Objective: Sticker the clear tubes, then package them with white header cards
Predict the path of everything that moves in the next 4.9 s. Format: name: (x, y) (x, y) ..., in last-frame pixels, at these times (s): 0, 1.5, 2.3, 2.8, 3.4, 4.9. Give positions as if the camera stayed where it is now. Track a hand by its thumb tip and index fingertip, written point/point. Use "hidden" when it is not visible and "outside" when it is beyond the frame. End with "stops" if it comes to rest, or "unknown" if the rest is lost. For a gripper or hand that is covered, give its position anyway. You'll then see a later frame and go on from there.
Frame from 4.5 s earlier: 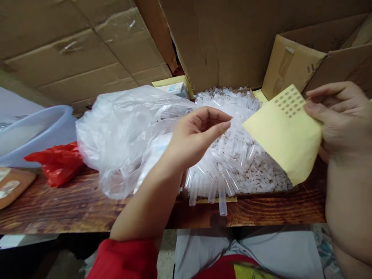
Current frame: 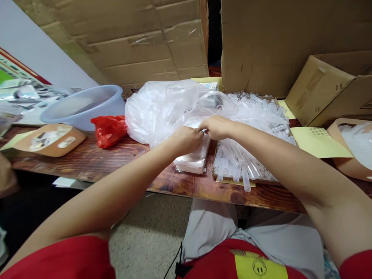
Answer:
clear bag with white header card: hidden hidden (199, 143) (202, 143) (228, 139) (328, 180)
small bunch of clear tubes: hidden hidden hidden hidden (268, 129) (336, 195)
left hand: (195, 139)/(197, 140) (212, 186)/(210, 178) (189, 155)/(193, 146) (183, 140)/(188, 134) (202, 146)/(214, 134) (315, 188)/(319, 165)
right hand: (208, 134)/(201, 135) (200, 140)/(202, 139) (235, 151)/(229, 152) (276, 129)/(271, 128) (264, 131)/(262, 126) (338, 203)/(327, 177)

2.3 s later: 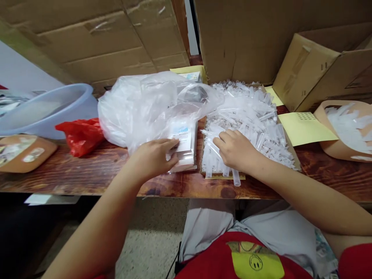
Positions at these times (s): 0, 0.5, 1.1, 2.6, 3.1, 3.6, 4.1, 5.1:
clear bag with white header card: (181, 141) (181, 141) (201, 136) (325, 169) (331, 141) (309, 136) (310, 143) (310, 143)
small bunch of clear tubes: hidden hidden (255, 119) (323, 181) hidden hidden hidden hidden
left hand: (174, 155)/(178, 145) (162, 140)/(169, 132) (179, 146)/(191, 131) (302, 177)/(305, 152) (317, 203)/outside (185, 148)/(185, 142) (176, 153)/(177, 140) (163, 145)/(166, 135)
right hand: (222, 146)/(216, 147) (263, 118)/(258, 117) (252, 121)/(249, 116) (325, 189)/(314, 164) (337, 156)/(336, 155) (292, 148)/(289, 146) (275, 146)/(269, 143) (257, 148)/(251, 144)

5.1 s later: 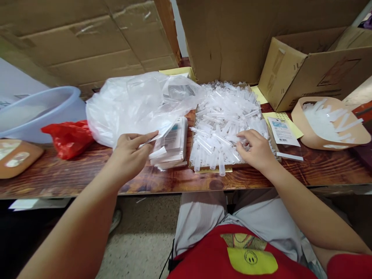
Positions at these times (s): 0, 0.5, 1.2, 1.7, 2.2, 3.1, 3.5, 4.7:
clear bag with white header card: (166, 138) (172, 140) (200, 155) (241, 160) (257, 159) hidden hidden (286, 128)
small bunch of clear tubes: (238, 140) (250, 138) (215, 186) (243, 175) hidden hidden hidden hidden
left hand: (151, 142)/(154, 134) (155, 147)/(153, 138) (189, 162)/(166, 140) (231, 163)/(208, 141) (259, 179)/(248, 156) (165, 144)/(164, 140) (164, 149)/(165, 139) unknown
right hand: (240, 143)/(235, 138) (245, 140)/(241, 133) (234, 203)/(214, 207) (250, 200)/(243, 149) (269, 172)/(260, 157) (263, 131)/(258, 129) (259, 133)/(256, 136) (227, 133)/(223, 128)

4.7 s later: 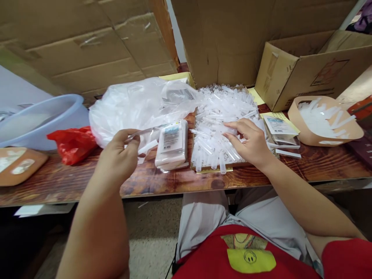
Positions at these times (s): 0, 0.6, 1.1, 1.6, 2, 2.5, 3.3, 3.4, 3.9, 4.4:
clear bag with white header card: hidden (210, 134) (253, 142) (279, 151) (300, 153) (303, 157) (287, 122) (281, 123) stops
small bunch of clear tubes: (230, 129) (216, 152) (255, 158) (282, 182) hidden hidden hidden hidden hidden hidden
right hand: (226, 133)/(222, 128) (241, 169)/(219, 168) (259, 174)/(254, 139) (278, 206)/(276, 149) (283, 181)/(291, 156) (297, 179)/(302, 166) (275, 125)/(276, 114) (274, 125)/(274, 118) (264, 114)/(257, 115) (238, 142)/(235, 140)

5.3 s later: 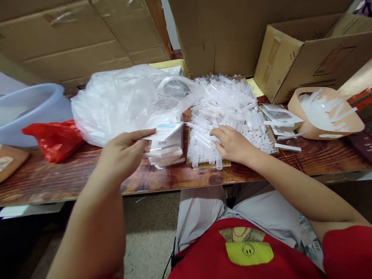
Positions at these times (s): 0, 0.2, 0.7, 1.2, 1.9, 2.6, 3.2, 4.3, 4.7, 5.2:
clear bag with white header card: (166, 137) (166, 138) (205, 135) (231, 143) (263, 148) (292, 103) (281, 114) stops
clear bag with white header card: hidden hidden hidden hidden hidden hidden (169, 136) (162, 132) (158, 132) (177, 141)
small bunch of clear tubes: hidden (228, 130) (216, 159) (244, 163) (271, 170) hidden hidden hidden hidden hidden
small bunch of clear tubes: hidden hidden hidden hidden hidden hidden hidden hidden (234, 144) (238, 128)
left hand: (147, 142)/(155, 132) (152, 143)/(155, 134) (196, 144)/(197, 126) (222, 151)/(231, 131) (247, 158)/(259, 136) (217, 152)/(216, 132) (164, 142)/(163, 135) (152, 144)/(155, 134) (144, 139)/(144, 128) (167, 144)/(165, 142)
right hand: (219, 142)/(210, 137) (226, 132)/(218, 129) (230, 184)/(213, 184) (257, 183)/(239, 171) (270, 185)/(266, 142) (287, 111)/(290, 100) (273, 101)/(286, 103) (243, 124)/(239, 124) (237, 150)/(236, 144) (249, 141)/(243, 142)

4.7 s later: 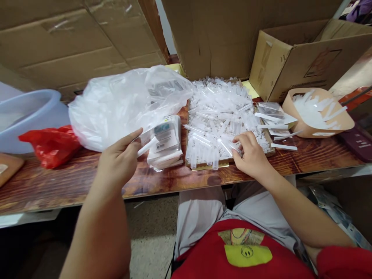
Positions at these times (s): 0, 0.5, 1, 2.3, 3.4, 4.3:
clear bag with white header card: (156, 135) (174, 143) (198, 145) (254, 142) (262, 135) (270, 110)
small bunch of clear tubes: (231, 145) (232, 129) (210, 158) (257, 172) hidden hidden
left hand: (141, 143)/(142, 132) (164, 147)/(162, 144) (188, 148)/(190, 136) (257, 186)/(255, 143) (250, 154)/(243, 125) (167, 136)/(162, 128)
right hand: (234, 150)/(232, 145) (244, 141)/(237, 142) (228, 182)/(218, 178) (258, 175)/(259, 147) (269, 148)/(270, 137) (273, 95)/(280, 95)

